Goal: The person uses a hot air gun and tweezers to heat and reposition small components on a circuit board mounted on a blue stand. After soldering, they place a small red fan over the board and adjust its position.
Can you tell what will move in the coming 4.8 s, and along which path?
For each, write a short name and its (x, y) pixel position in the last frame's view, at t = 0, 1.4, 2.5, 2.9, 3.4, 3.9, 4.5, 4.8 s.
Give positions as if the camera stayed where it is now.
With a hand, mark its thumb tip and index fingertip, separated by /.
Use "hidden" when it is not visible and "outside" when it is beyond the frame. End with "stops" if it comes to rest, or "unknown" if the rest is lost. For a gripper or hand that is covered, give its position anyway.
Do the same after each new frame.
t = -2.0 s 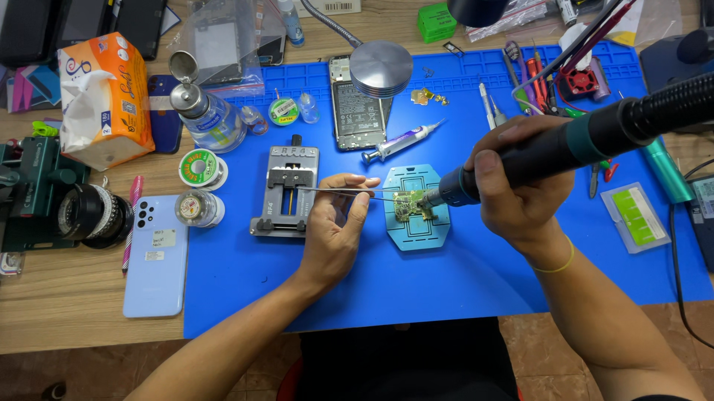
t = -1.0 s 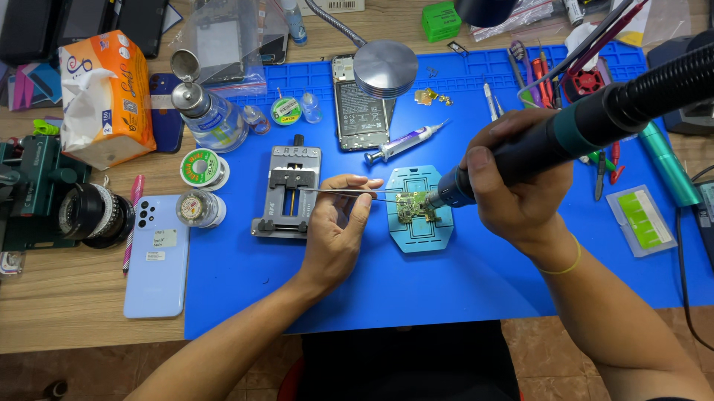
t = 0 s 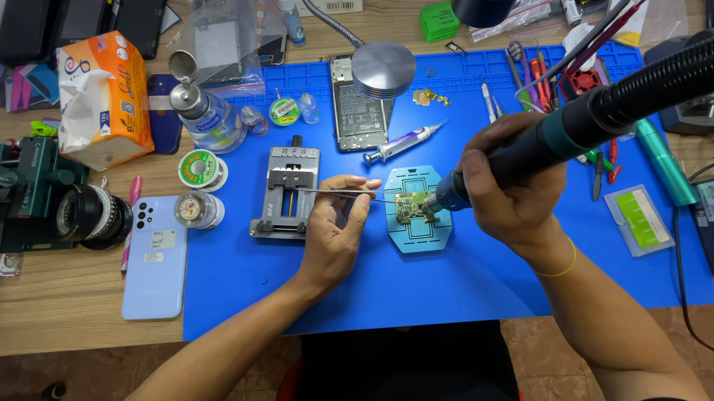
black hot air gun: (538, 145) (566, 140) stops
right hand: (469, 153)/(494, 138) (508, 136)/(536, 118) (507, 138)/(537, 121) stops

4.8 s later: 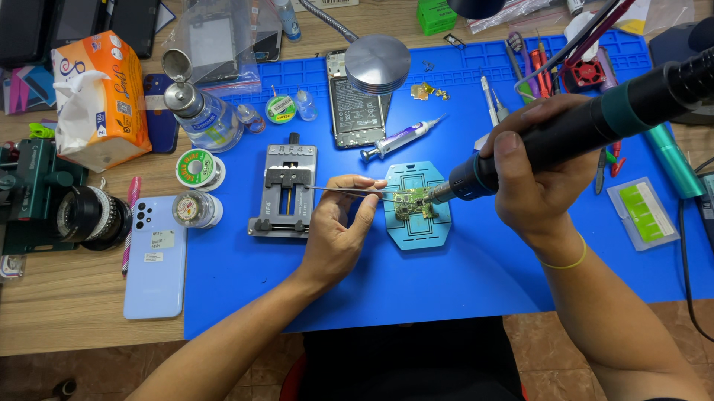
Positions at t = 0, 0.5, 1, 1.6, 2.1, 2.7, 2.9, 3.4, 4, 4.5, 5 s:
black hot air gun: (563, 134) (561, 135) (564, 134) (563, 135) (564, 134) (566, 133) (564, 134) (563, 134) (557, 137) (553, 151) (547, 148)
right hand: (505, 133)/(533, 118) (504, 133)/(533, 118) (503, 134)/(533, 117) (504, 133)/(533, 118) (504, 133)/(533, 118) (505, 134)/(536, 117) (504, 133)/(535, 118) (504, 134)/(532, 117) (498, 136)/(526, 120) (484, 148)/(515, 133) (479, 148)/(507, 132)

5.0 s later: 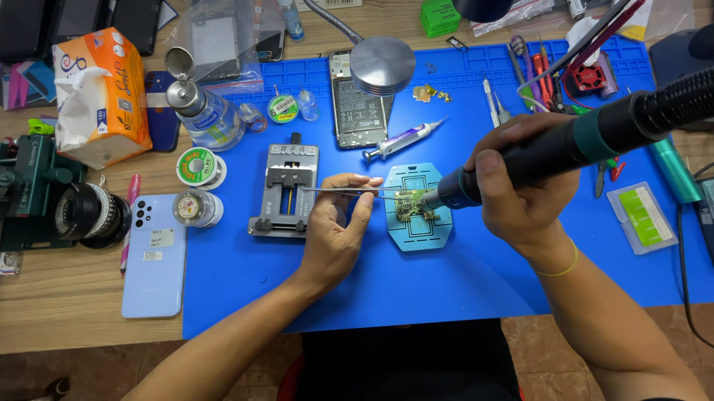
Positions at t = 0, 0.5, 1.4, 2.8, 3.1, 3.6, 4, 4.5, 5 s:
black hot air gun: (552, 151) (552, 152) (557, 147) (561, 145) (563, 146) (558, 152) (560, 153) (562, 152) (566, 119)
right hand: (484, 151)/(512, 135) (485, 151)/(513, 136) (494, 144)/(522, 129) (501, 143)/(528, 128) (500, 145)/(528, 131) (489, 150)/(517, 134) (492, 150)/(521, 138) (495, 151)/(522, 137) (500, 123)/(525, 105)

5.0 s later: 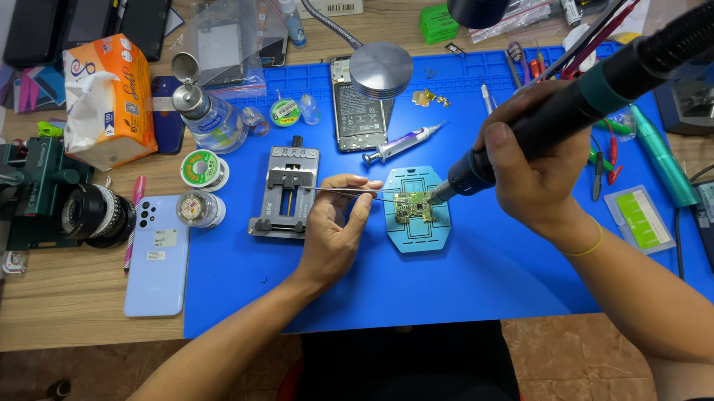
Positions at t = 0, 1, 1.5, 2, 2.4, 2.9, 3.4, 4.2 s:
black hot air gun: (556, 120) (573, 138) (563, 138) (565, 130) (563, 130) (553, 135) (560, 130) (562, 129)
right hand: (493, 125)/(517, 108) (510, 139)/(536, 122) (506, 138)/(533, 122) (509, 130)/(533, 115) (507, 132)/(531, 116) (497, 137)/(520, 123) (505, 134)/(530, 119) (506, 132)/(531, 117)

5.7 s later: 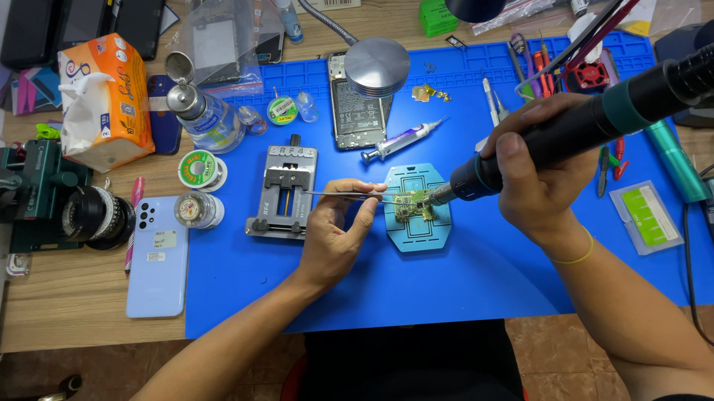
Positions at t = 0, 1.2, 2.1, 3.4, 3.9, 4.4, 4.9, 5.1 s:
black hot air gun: (564, 130) (556, 142) (553, 139) (565, 127) (564, 127) (563, 127) (557, 142) (559, 143)
left hand: (373, 203)/(371, 190) (368, 199)/(365, 186) (369, 199)/(366, 186) (374, 200)/(370, 188) (374, 200)/(370, 187) (373, 200)/(370, 187) (366, 197)/(362, 184) (359, 197)/(355, 182)
right hand: (506, 134)/(532, 118) (496, 140)/(521, 124) (495, 140)/(518, 124) (508, 131)/(532, 113) (506, 131)/(531, 114) (504, 132)/(531, 116) (495, 141)/(524, 127) (490, 145)/(518, 128)

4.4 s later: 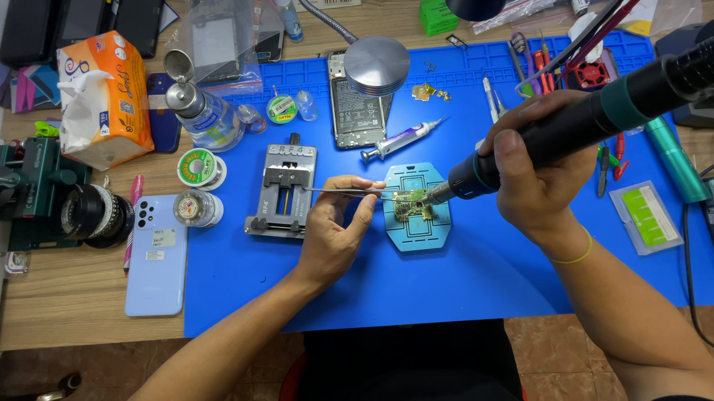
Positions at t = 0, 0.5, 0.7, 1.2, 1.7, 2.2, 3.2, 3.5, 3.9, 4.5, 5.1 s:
black hot air gun: (563, 127) (557, 142) (558, 143) (566, 144) outside outside outside outside stops
metal tweezers: (353, 190) (345, 190) (342, 190) (342, 190) (302, 234) (303, 255) (322, 249) (399, 274) (533, 221) (547, 168) (501, 162)
left hand: (373, 199)/(369, 187) (365, 197)/(361, 183) (359, 196)/(355, 181) (358, 195)/(356, 185) (319, 239)/(315, 224) (320, 257)/(313, 240) (332, 257)/(328, 236) (409, 264)/(414, 260) (462, 275)/(433, 214) (459, 262)/(405, 186) (416, 257)/(401, 188)
right hand: (504, 131)/(531, 116) (495, 141)/(524, 127) (490, 144)/(519, 128) (488, 145)/(512, 136) outside outside outside (482, 262)/(489, 213) (501, 208)/(490, 193) (530, 159)/(528, 147) (473, 197)/(493, 143)

